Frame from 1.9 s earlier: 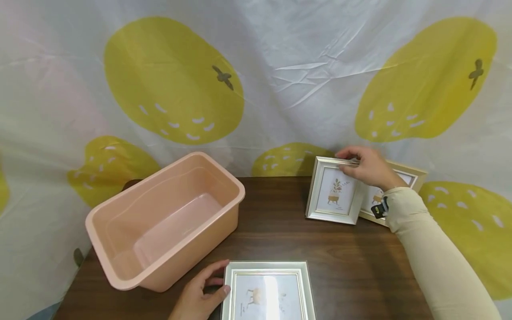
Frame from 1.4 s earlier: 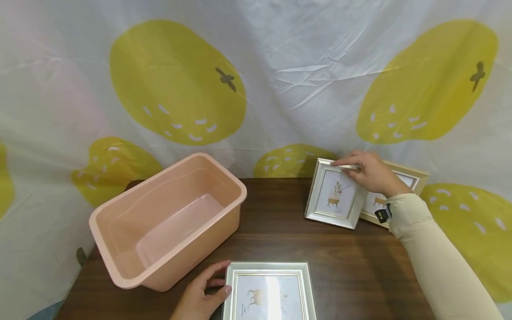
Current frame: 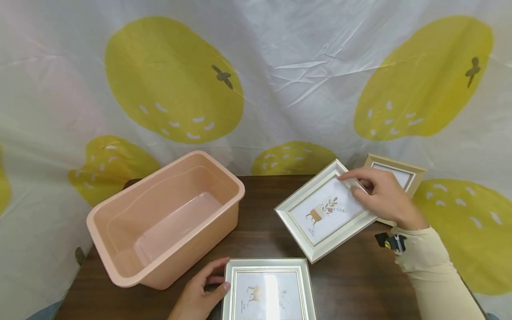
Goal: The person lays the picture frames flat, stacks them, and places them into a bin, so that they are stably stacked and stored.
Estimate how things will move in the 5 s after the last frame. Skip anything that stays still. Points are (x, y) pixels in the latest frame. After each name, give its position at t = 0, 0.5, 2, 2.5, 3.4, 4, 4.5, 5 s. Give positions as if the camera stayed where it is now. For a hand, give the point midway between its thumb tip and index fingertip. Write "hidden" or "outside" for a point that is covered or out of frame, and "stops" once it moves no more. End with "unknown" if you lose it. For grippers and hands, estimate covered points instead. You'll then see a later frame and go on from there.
silver-white picture frame: (327, 211) (318, 222) (296, 272) (298, 280) (296, 279) (287, 277) (281, 278) (274, 285)
left hand: (235, 264) (235, 264) (265, 239) (271, 260) (258, 256) (248, 258) (243, 259) (236, 259)
right hand: (344, 182) (341, 195) (328, 236) (326, 242) (326, 245) (318, 245) (313, 249) (307, 260)

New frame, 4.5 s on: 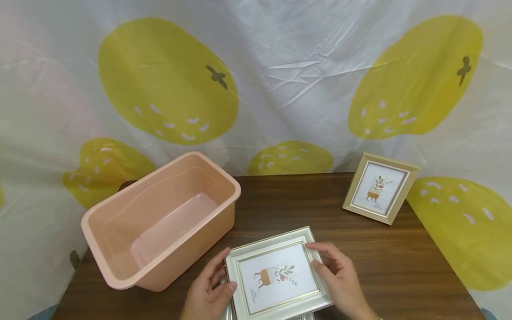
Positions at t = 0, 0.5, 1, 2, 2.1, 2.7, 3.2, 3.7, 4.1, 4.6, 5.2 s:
silver-white picture frame: (278, 277) (270, 285) (266, 291) stops
right hand: (309, 248) (303, 259) (299, 266) (298, 267) (299, 265) (326, 225) (349, 187) (370, 153) (373, 158) (377, 167) (376, 171)

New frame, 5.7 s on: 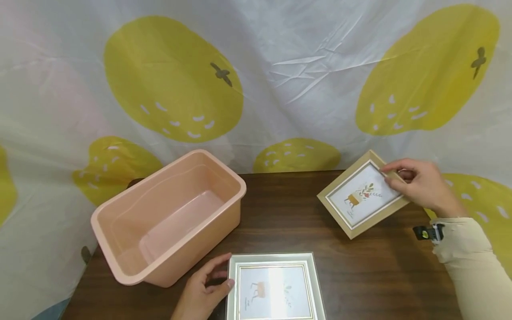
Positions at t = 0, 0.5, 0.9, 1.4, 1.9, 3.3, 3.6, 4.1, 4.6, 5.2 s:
light wooden picture frame: (364, 195) (358, 198) (349, 201) (335, 219) (314, 243) (306, 266) (305, 260) (297, 259) (286, 262) (273, 280)
left hand: (238, 261) (238, 261) (236, 257) (242, 246) (261, 228) (279, 248) (271, 242) (255, 242) (243, 248) (236, 257)
right hand: (379, 174) (382, 180) (379, 186) (370, 202) (353, 221) (338, 238) (342, 233) (333, 235) (323, 244) (310, 261)

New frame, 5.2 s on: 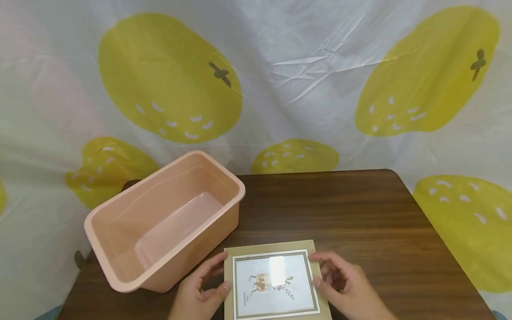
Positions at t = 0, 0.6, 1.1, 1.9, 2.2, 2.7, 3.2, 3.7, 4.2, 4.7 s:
light wooden picture frame: (274, 284) (273, 294) (274, 296) (274, 296) (273, 296) (273, 296) (273, 297) (273, 297) (275, 286) (279, 272)
left hand: (236, 261) (236, 267) (238, 269) (236, 265) (236, 266) (233, 267) (239, 271) (239, 269) (240, 261) (240, 254)
right hand: (311, 264) (310, 273) (311, 277) (312, 269) (310, 268) (313, 267) (310, 270) (309, 272) (313, 265) (316, 252)

